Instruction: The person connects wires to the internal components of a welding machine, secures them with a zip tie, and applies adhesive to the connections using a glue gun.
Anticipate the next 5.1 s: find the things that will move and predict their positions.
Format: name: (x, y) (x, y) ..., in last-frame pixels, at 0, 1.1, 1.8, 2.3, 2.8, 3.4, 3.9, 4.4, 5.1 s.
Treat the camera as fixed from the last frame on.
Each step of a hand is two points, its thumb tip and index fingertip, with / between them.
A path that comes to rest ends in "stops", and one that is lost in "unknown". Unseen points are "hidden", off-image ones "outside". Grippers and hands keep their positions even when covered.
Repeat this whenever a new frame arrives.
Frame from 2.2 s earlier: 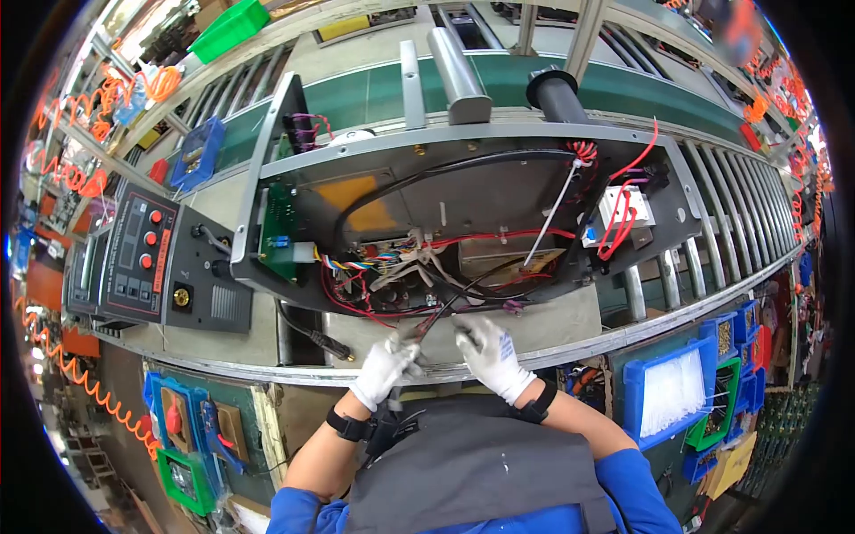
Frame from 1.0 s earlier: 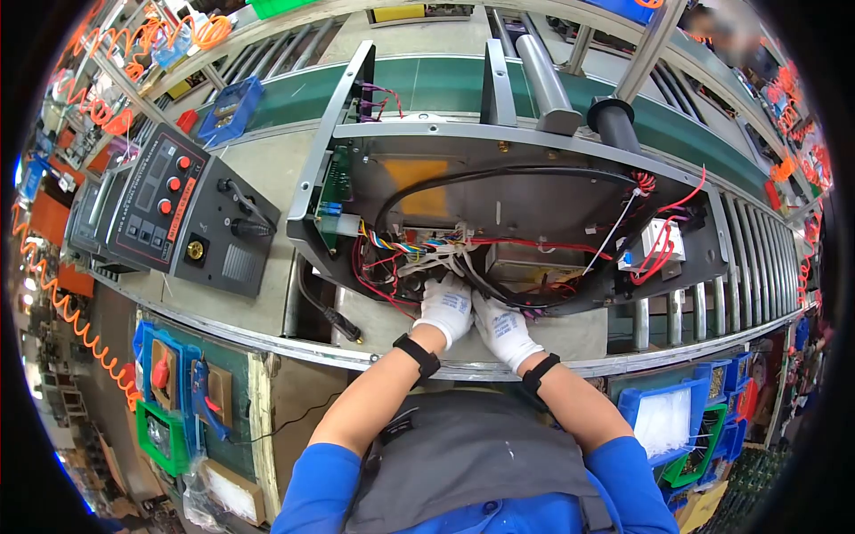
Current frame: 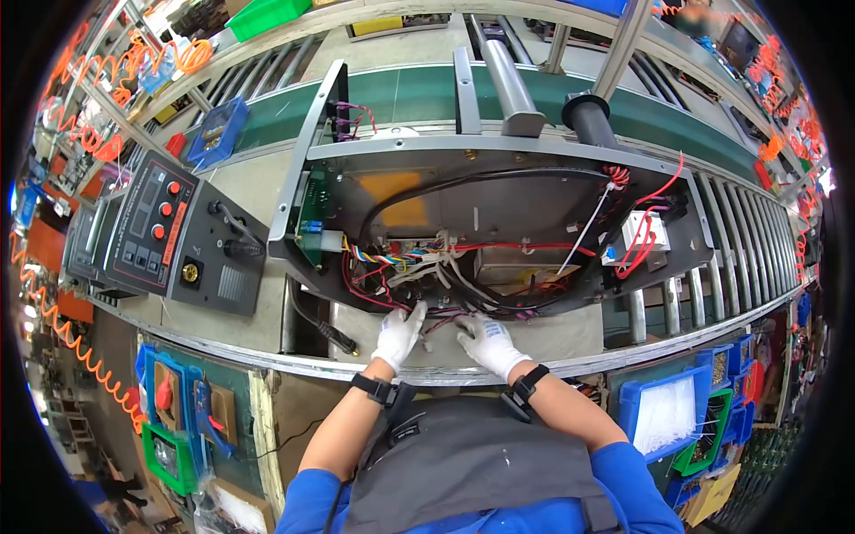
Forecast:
blue hot glue gun: (206, 414) (206, 414) (206, 414) (206, 414) (206, 414) (206, 414) (169, 412) (600, 273) (609, 252)
thin red and black wire with white connector: (438, 320) (442, 322) (463, 306) (459, 313) hidden hidden hidden hidden hidden
left hand: (421, 309)/(402, 315) (431, 335)/(421, 330) (448, 311)/(441, 303) (440, 326)/(439, 301) (358, 360)/(354, 354) (208, 425)/(218, 425) (189, 451)/(209, 425) (602, 353)/(603, 299) (611, 326)/(603, 272)
right hand: (459, 337)/(458, 321) (457, 319)/(459, 305) (470, 346)/(472, 310) (512, 364)/(515, 342) (632, 260)/(627, 238) (664, 256)/(680, 218) (671, 257)/(687, 208) (668, 254)/(694, 196) (672, 255)/(688, 202)

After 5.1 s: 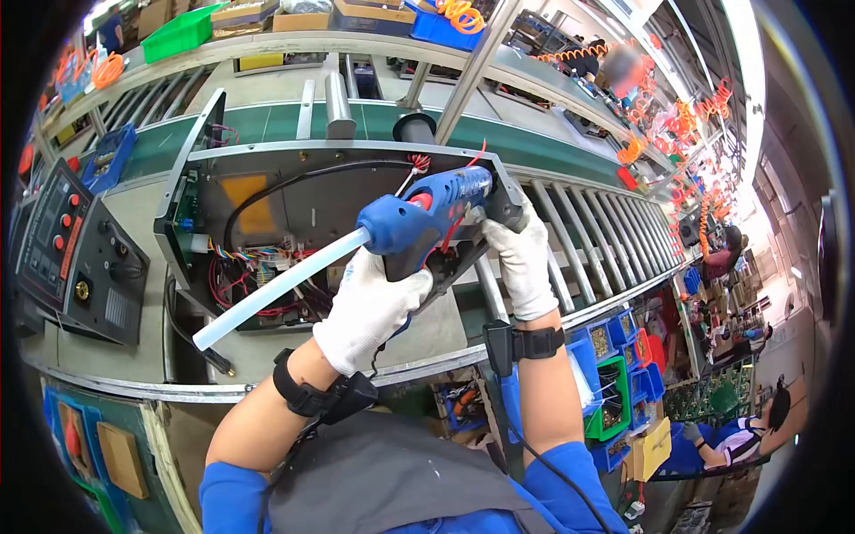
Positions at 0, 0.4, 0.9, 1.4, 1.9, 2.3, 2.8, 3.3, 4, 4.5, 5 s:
blue hot glue gun: (418, 220) (419, 225) (420, 230) (421, 235) (426, 239) (424, 236) (421, 231) (412, 223) (297, 228) (70, 331) (77, 321)
left hand: (428, 276)/(417, 238) (431, 279)/(422, 243) (431, 290)/(421, 244) (424, 301)/(419, 259) (429, 304)/(421, 265) (429, 293)/(419, 267) (437, 286)/(429, 255) (428, 283)/(416, 241) (327, 299)/(319, 237) (109, 391)/(90, 327) (118, 385)/(99, 323)

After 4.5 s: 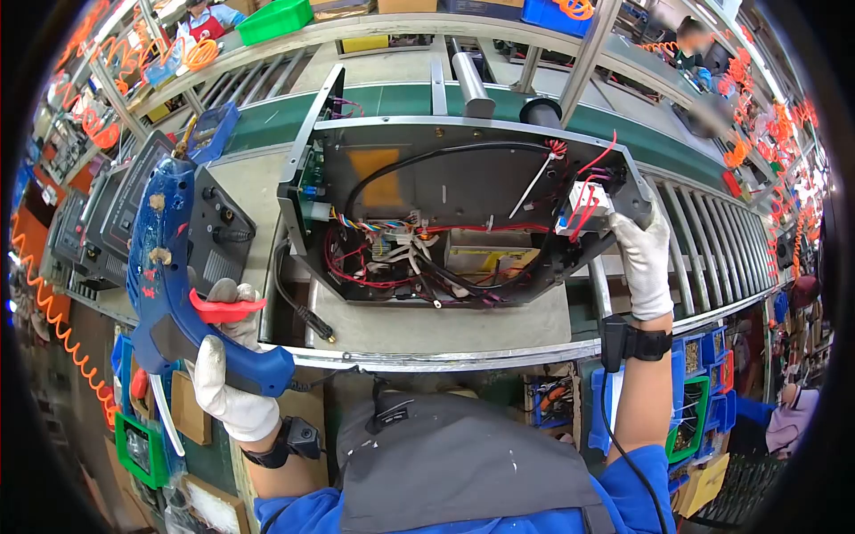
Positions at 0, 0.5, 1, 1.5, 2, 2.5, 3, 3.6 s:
blue hot glue gun: (166, 287) (178, 278) (171, 278) (179, 275) (176, 276) (177, 284) (181, 277) (189, 273)
left hand: (205, 348)/(191, 285) (217, 343)/(203, 281) (218, 345)/(203, 283) (226, 345)/(204, 284) (218, 345)/(201, 285) (222, 346)/(204, 290) (216, 342)/(206, 289) (224, 333)/(216, 283)

